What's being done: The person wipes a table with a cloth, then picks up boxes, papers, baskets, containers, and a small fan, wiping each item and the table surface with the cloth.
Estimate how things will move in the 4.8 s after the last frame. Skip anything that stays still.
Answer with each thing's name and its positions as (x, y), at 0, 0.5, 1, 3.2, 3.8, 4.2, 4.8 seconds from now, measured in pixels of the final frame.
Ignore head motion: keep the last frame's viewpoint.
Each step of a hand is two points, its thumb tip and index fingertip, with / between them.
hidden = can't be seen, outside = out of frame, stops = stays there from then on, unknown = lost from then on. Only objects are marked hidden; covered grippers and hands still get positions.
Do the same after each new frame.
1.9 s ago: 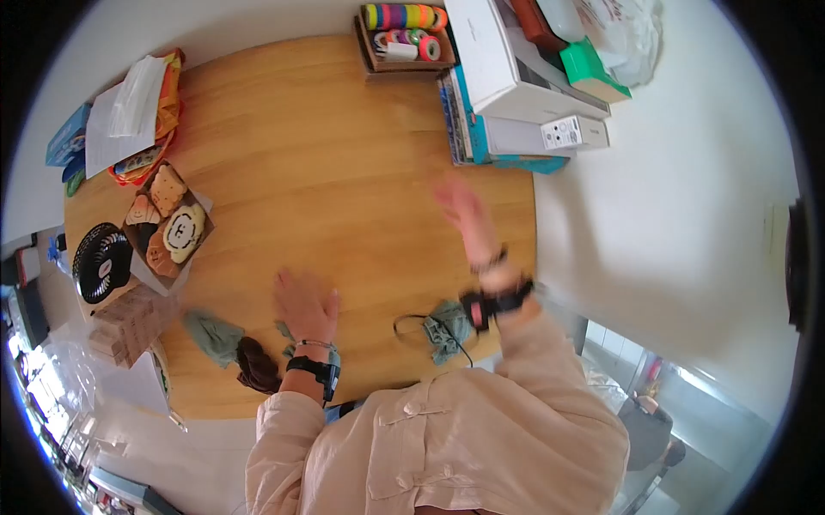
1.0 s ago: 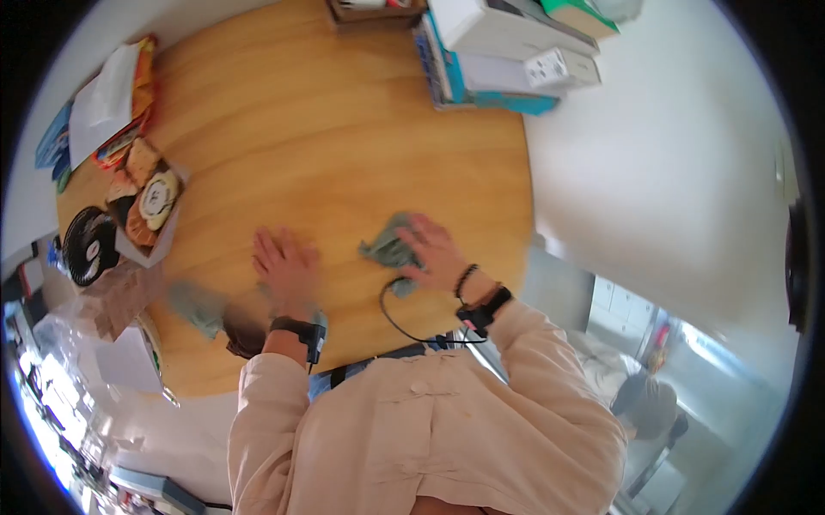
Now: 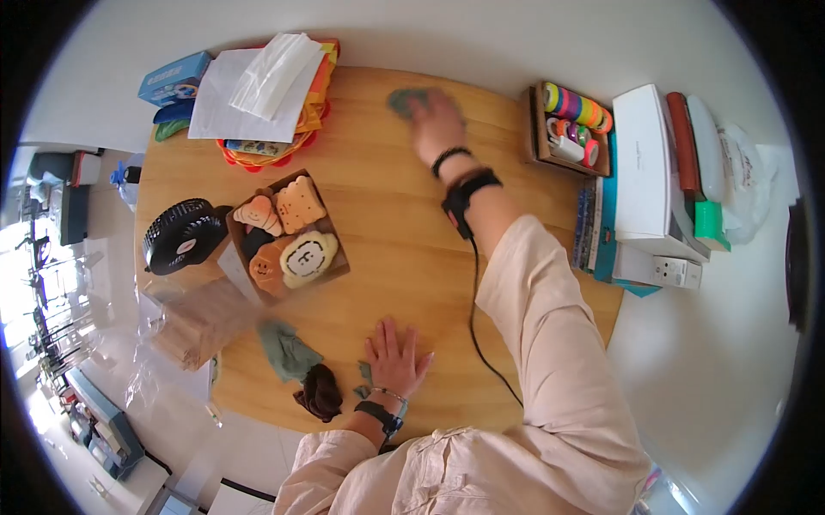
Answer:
green cloth: (410, 103) (591, 308) (581, 303) (488, 425) (546, 346) (604, 306) (474, 416)
green cloth: (365, 377) (365, 377) (365, 377) (334, 333) (353, 311) (337, 317) (337, 312)
left hand: (428, 355)/(411, 328) (427, 350)/(412, 324) (426, 346)/(416, 322) (347, 406)/(340, 396) (389, 377)/(378, 353) (389, 375)/(379, 352) (395, 379)/(387, 360)
right hand: (418, 119)/(413, 97) (576, 320)/(591, 306) (560, 301)/(566, 287) (471, 426)/(474, 415) (519, 347)/(531, 333) (590, 306)/(602, 292) (465, 429)/(472, 416)

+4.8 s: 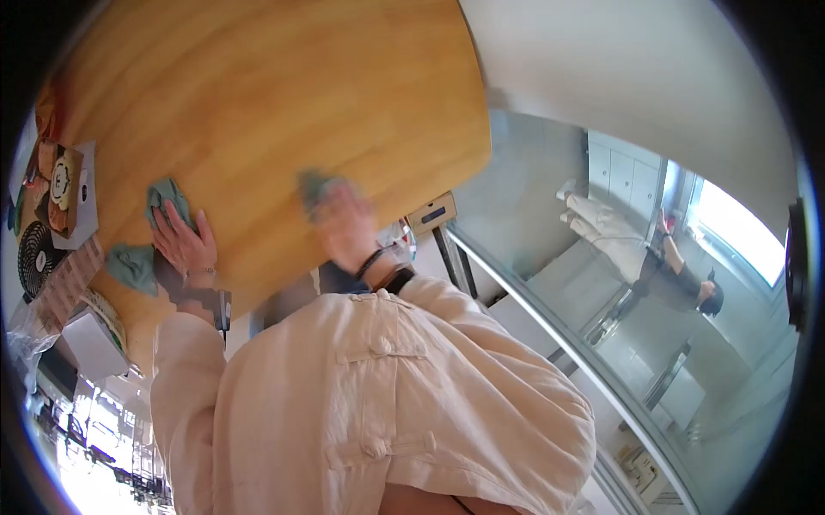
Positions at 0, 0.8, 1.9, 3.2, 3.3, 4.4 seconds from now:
green cloth: (317, 192) (390, 59) (302, 196) (352, 2) outside (309, 201)
left hand: (198, 211)/(166, 197) (196, 212)/(164, 201) (194, 217)/(168, 201) (189, 218)/(163, 208) (190, 225)/(164, 215) (71, 208)/(78, 197)
right hand: (339, 217)/(335, 198) (397, 85)/(399, 66) (333, 207)/(313, 196) (365, 14)/outside (402, 10)/outside (326, 231)/(315, 207)

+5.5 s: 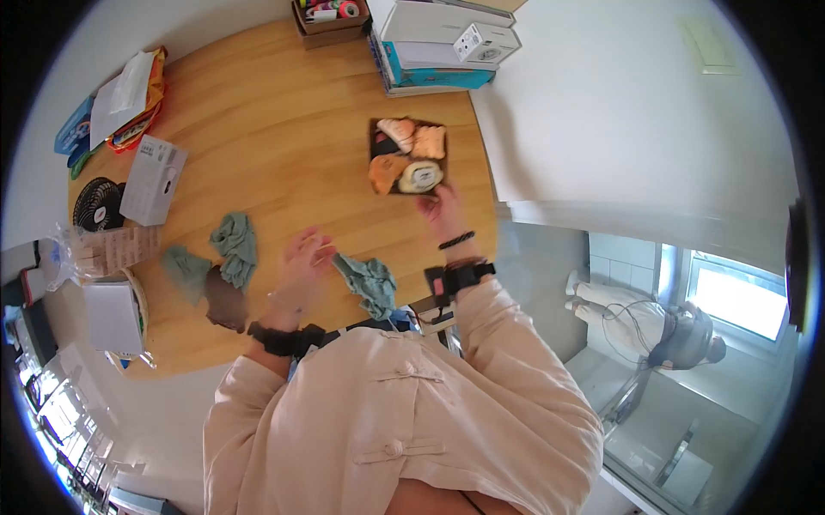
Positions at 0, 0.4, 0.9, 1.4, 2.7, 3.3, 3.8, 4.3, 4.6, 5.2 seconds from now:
green cloth: (369, 282) (369, 282) (369, 282) (393, 267) (267, 268) (325, 212) (274, 237) (298, 207) (313, 182) (320, 193)
brown box of plush toys: (407, 157) (460, 115) stops
white camera box: (153, 180) (153, 180) (153, 180) (181, 137) (323, 236) (301, 251) (314, 230) (302, 253) (285, 251) (305, 247)
left hand: (314, 238)/(315, 228) (259, 252)/(262, 245) (167, 221)/(183, 219) (179, 176)/(183, 186) (297, 300)/(294, 272) (293, 266)/(249, 244) (279, 258)/(265, 254) (255, 258)/(286, 261) (241, 264)/(285, 265) (313, 270)/(263, 221)
right hand: (437, 185)/(432, 173) (481, 133)/(478, 129) (394, 240)/(394, 225) (402, 251)/(405, 236) (296, 298)/(273, 279) (347, 238)/(341, 223) (311, 271)/(302, 249) (314, 257)/(310, 233) (322, 228)/(316, 211) (348, 206)/(331, 211)

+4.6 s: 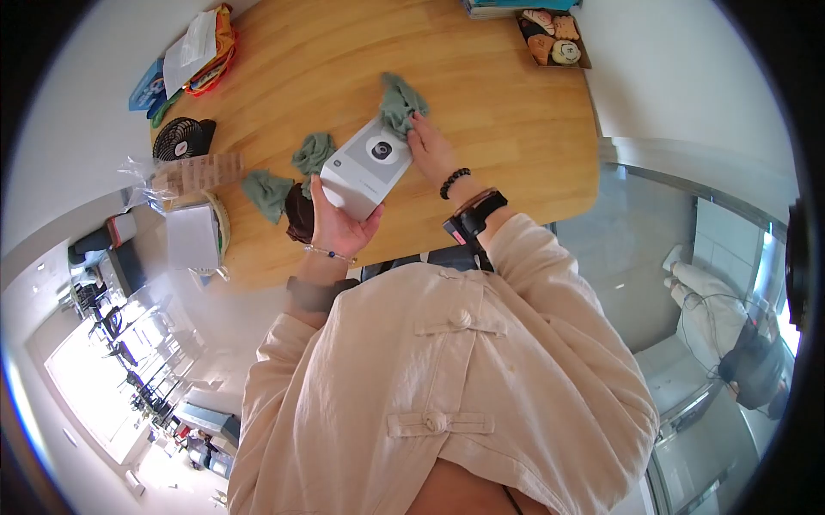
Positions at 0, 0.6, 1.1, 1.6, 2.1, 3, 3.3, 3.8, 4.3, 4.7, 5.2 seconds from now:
green cloth: (401, 104) (410, 116) (387, 136) (457, 117) (491, 98) (420, 130) stops
white camera box: (366, 167) (383, 162) (392, 144) (401, 159) (357, 118) (442, 54) (413, 56) outside hidden hidden hidden
left hand: (313, 176)/(363, 179) (383, 178)/(332, 130) (394, 194)/(385, 149) (395, 192)/(361, 138) (292, 146)/(296, 125) (373, 156)/(296, 92) (427, 115)/(369, 53) (427, 141)/(403, 111) (401, 132)/(389, 106) stops
right hand: (402, 142)/(396, 126) (429, 120)/(413, 126) (380, 167)/(366, 141) (444, 148)/(434, 137) (465, 103)/(443, 95) (514, 59)/(442, 41) (486, 46)/(453, 22) (592, 9)/outside unknown

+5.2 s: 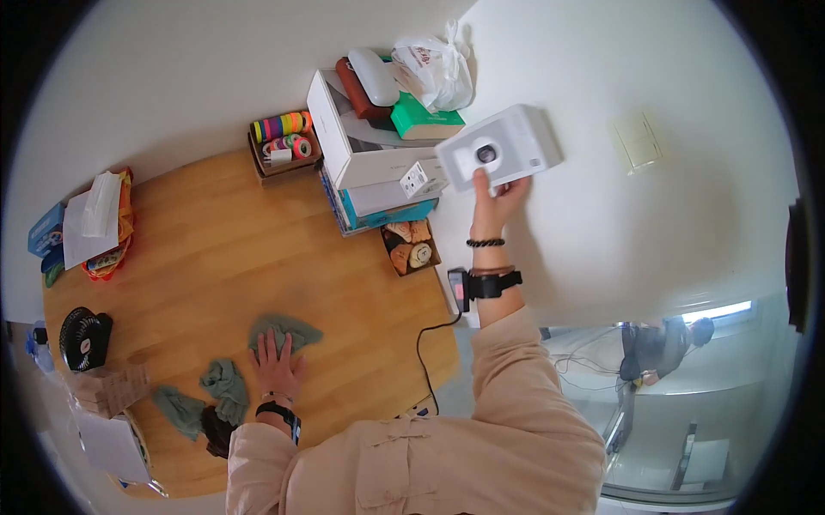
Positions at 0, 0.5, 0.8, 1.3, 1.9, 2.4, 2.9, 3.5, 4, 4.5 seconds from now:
green cloth: (284, 332) (284, 332) (284, 332) (284, 332) (284, 332) (284, 332) (285, 315) (298, 329) (172, 389) (234, 388)
white camera box: (499, 148) (349, 185) (254, 209) (221, 155) (226, 144) stops
wooden blocks in clear plastic bag: (110, 388) (110, 388) (110, 388) (110, 388) (110, 388) (110, 388) (110, 388) (111, 387) (207, 405) (261, 457)
left hand: (301, 358)/(287, 336) (298, 357)/(284, 337) (298, 357)/(285, 336) (297, 356)/(285, 336) (296, 357)/(285, 336) (298, 357)/(287, 336) (287, 362)/(277, 341) (82, 379)/(70, 392) (142, 457)/(155, 456) (234, 487)/(250, 484)
right hand: (479, 170)/(519, 163) (355, 228)/(357, 176) (256, 238)/(273, 184) (216, 166)/(239, 118) (227, 146)/(203, 131) (264, 197)/(265, 186) (271, 335)/(266, 326) (284, 349)/(277, 342) (214, 468)/(183, 450) (317, 463)/(286, 434)

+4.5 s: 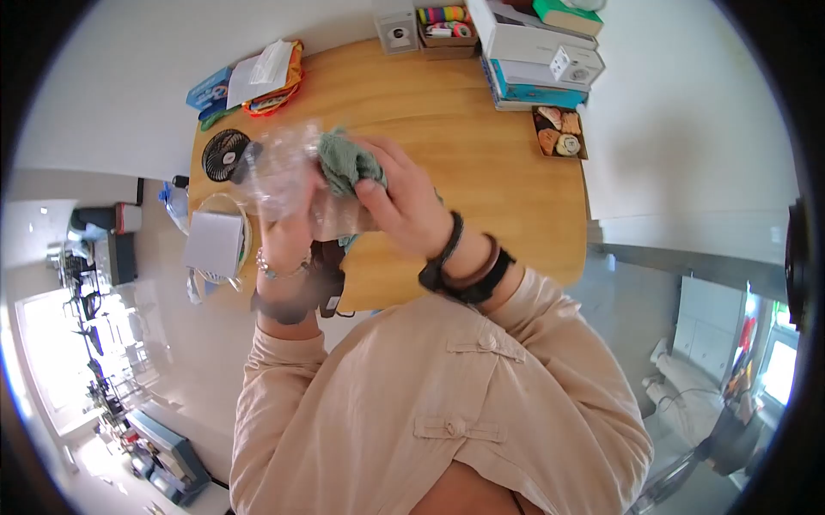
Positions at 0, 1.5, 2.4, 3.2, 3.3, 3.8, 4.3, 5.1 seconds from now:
green cloth: (348, 162) (405, 194) (493, 169) (493, 169) (493, 169) (493, 169) (493, 169) (468, 183)
green cloth: (349, 215) (349, 215) (349, 215) (349, 215) (349, 215) (349, 215) (349, 215) (314, 215)
wooden blocks in clear plastic bag: (338, 206) (390, 151) (351, 19) (358, 23) stops
red basket with papers and tissues: (266, 77) (266, 77) (266, 77) (266, 77) (266, 77) (267, 79) (379, 90) (443, 101)
left hand: (291, 174)/(307, 186) (322, 135)/(336, 134) outside (333, 16)/(336, 25) (312, 49)/(325, 50) (283, 100)/(283, 103) (391, 131)/(378, 127) (326, 232)/(320, 216)
right hand: (375, 172)/(364, 143) (428, 178)/(409, 184) (480, 197)/(489, 180) (475, 198)/(487, 182) (476, 198)/(489, 182) (476, 199)/(489, 179) (476, 199)/(487, 179) (450, 220)/(457, 204)

